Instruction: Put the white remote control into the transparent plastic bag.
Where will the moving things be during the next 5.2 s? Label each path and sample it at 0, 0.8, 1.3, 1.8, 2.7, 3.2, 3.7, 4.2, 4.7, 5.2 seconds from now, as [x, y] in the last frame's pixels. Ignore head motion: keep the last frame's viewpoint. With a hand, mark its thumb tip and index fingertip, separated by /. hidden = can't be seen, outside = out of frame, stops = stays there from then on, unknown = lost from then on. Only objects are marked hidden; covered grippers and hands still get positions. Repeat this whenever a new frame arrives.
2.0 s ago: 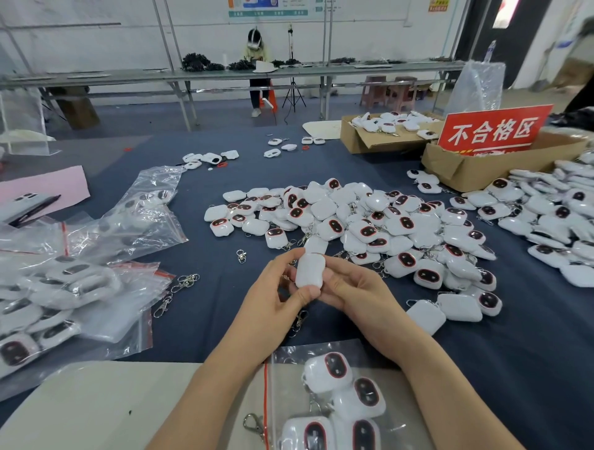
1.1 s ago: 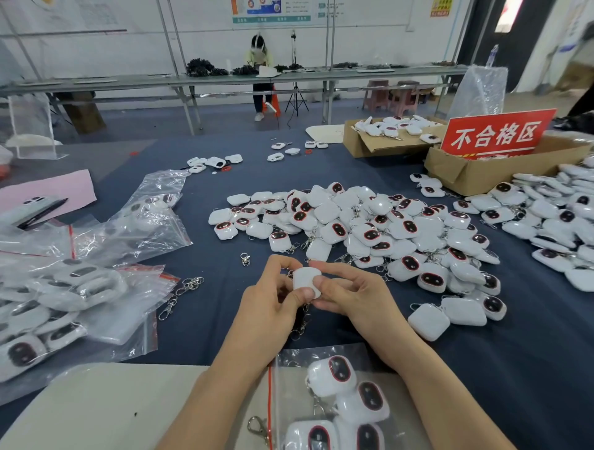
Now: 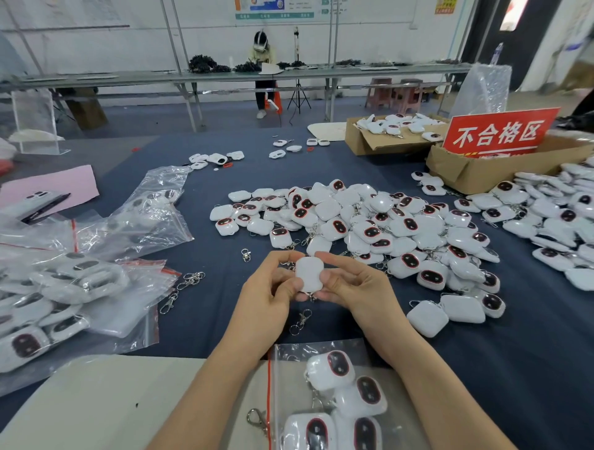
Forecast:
white remote control keychain: [309, 274] [311, 268] [317, 272] [308, 268] [268, 281] [261, 382] [314, 399] [325, 395] stops
white remote control keychain: [432, 276] [432, 276] [432, 276] [432, 276] [432, 276] [432, 276] [432, 276] [432, 276] [394, 272] [355, 268]
transparent zip bag with red strip: [339, 399] [339, 399] [339, 399] [339, 399] [339, 399] [341, 398] [350, 404] stops
left hand: [294, 280]/[309, 262] [302, 273]/[304, 265] [312, 280]/[319, 267] [307, 278]/[307, 257] [271, 293]/[269, 283] [244, 413]/[247, 415] [271, 407]/[289, 397] [230, 360]/[251, 344] [249, 284]/[267, 274] [267, 277]/[285, 267]
right hand: [318, 274]/[315, 255] [315, 279]/[317, 253] [311, 282]/[322, 270] [312, 278]/[315, 262] [321, 280]/[310, 273] [275, 343]/[266, 340] [279, 336]/[275, 349] [315, 277]/[306, 272] [374, 270]/[386, 245] [345, 270]/[339, 236]

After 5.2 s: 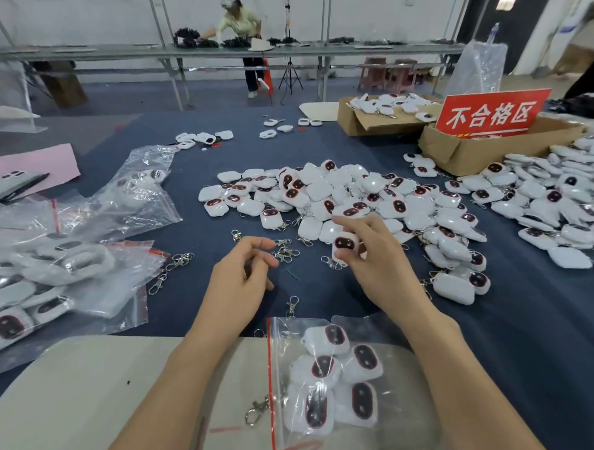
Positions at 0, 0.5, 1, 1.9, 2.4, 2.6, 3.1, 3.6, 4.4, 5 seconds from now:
white remote control keychain: [345, 247] [291, 254] [290, 260] [294, 260] [292, 260] [292, 260] [295, 252] [299, 254] [284, 255] [286, 250]
left hand: [257, 257]/[276, 246] [289, 251]/[297, 247] [288, 253]/[293, 257] [291, 254]/[297, 254] [298, 266]/[297, 252] [298, 266]/[297, 251] [291, 257]/[289, 242] [295, 261]/[307, 265] [263, 249]/[291, 249] [267, 230]/[299, 245]
right hand: [336, 249]/[330, 215] [296, 255]/[292, 240] [299, 250]/[289, 247] [300, 252]/[293, 255] [300, 252]/[292, 254] [300, 254]/[293, 255] [303, 253]/[297, 250] [300, 258]/[314, 257] [299, 257]/[297, 250] [296, 251]/[298, 241]

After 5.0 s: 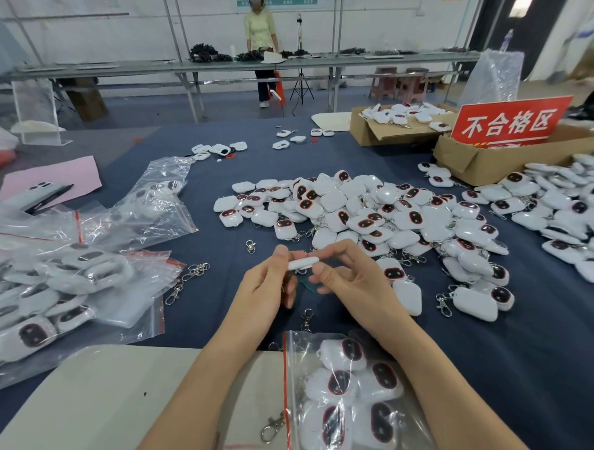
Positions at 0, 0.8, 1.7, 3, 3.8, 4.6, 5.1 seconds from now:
white remote control keychain: [303, 264] [306, 266] [305, 267] [266, 305] [258, 356] [298, 361] [329, 368]
left hand: [283, 243]/[315, 257] [300, 264]/[314, 254] [302, 268]/[306, 258] [261, 319]/[262, 309] [252, 366]/[255, 361] [289, 373]/[303, 373] [296, 383]/[323, 387]
right hand: [312, 264]/[314, 254] [318, 267]/[317, 260] [317, 267]/[317, 259] [317, 269]/[299, 267] [287, 336]/[279, 339] [292, 323]/[282, 326] [287, 328]/[279, 327]

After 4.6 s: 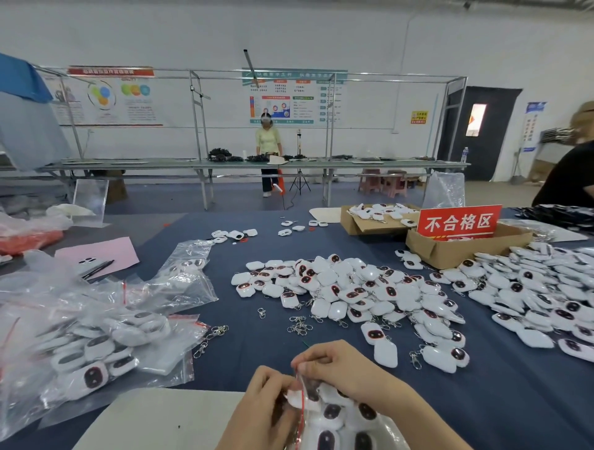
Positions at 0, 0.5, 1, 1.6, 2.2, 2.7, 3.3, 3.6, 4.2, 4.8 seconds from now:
white remote control keychain: [302, 398] [325, 403] [319, 402] stops
white remote control keychain: [385, 354] [385, 354] [363, 343] [333, 329] [307, 325] [304, 327] stops
left hand: [294, 410]/[306, 402] [299, 418]/[321, 411] [253, 365]/[267, 350] [300, 332]/[301, 329] [301, 330]/[309, 318] [295, 331]/[307, 323] [302, 327]/[308, 319] stops
right hand: [297, 367]/[290, 368] [293, 370]/[288, 368] [357, 333]/[357, 317] [325, 306]/[321, 296] [314, 327]/[308, 315] [312, 327]/[306, 316] [310, 326]/[306, 316] [310, 328]/[306, 320] [310, 325]/[308, 316] [310, 327]/[307, 323]

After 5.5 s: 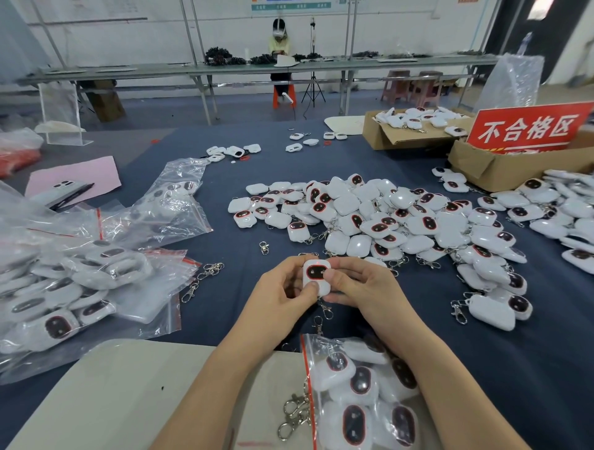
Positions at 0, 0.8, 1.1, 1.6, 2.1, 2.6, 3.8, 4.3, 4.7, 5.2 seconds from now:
white remote control keychain: [316, 276] [319, 271] [325, 266] [325, 268] [322, 261] [319, 269] [322, 269] [322, 267] [321, 270] [318, 266]
left hand: [320, 281]/[325, 259] [316, 277]/[330, 259] [316, 271]/[318, 263] [316, 272]/[316, 262] [319, 273]/[318, 251] [312, 269]/[316, 261] [314, 271]/[323, 262] [315, 269]/[327, 254] [320, 275]/[326, 263] [315, 264]/[318, 249]
right hand: [324, 271]/[320, 264] [317, 277]/[315, 254] [328, 270]/[323, 259] [328, 270]/[324, 261] [326, 271]/[327, 251] [324, 278]/[330, 268] [320, 276]/[322, 266] [327, 268]/[326, 260] [329, 273]/[331, 271] [325, 277]/[324, 259]

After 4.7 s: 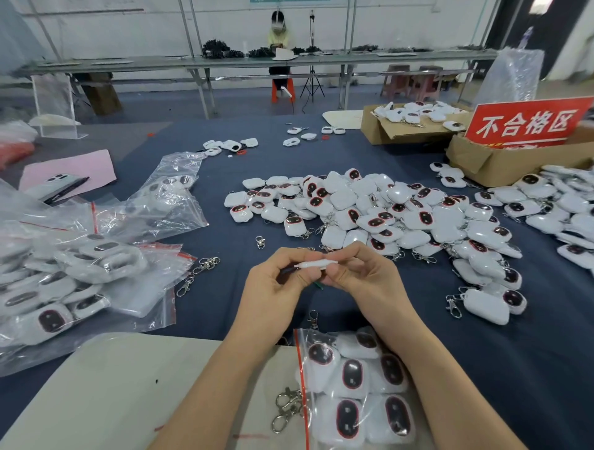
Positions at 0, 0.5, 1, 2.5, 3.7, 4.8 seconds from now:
white remote control keychain: [316, 264] [313, 260] [310, 266] [319, 264] [290, 388] [335, 377]
transparent zip bag with red strip: [360, 391] [360, 391] [360, 391] [360, 391] [379, 399] [375, 395]
left hand: [315, 269]/[322, 257] [311, 258]/[313, 244] [304, 266]/[311, 259] [303, 251]/[325, 256] [279, 403]/[292, 373] [276, 358]/[293, 351]
right hand: [324, 268]/[326, 265] [320, 271]/[319, 253] [315, 267]/[320, 262] [328, 259]/[327, 259] [302, 334]/[298, 337] [328, 278]/[322, 284]

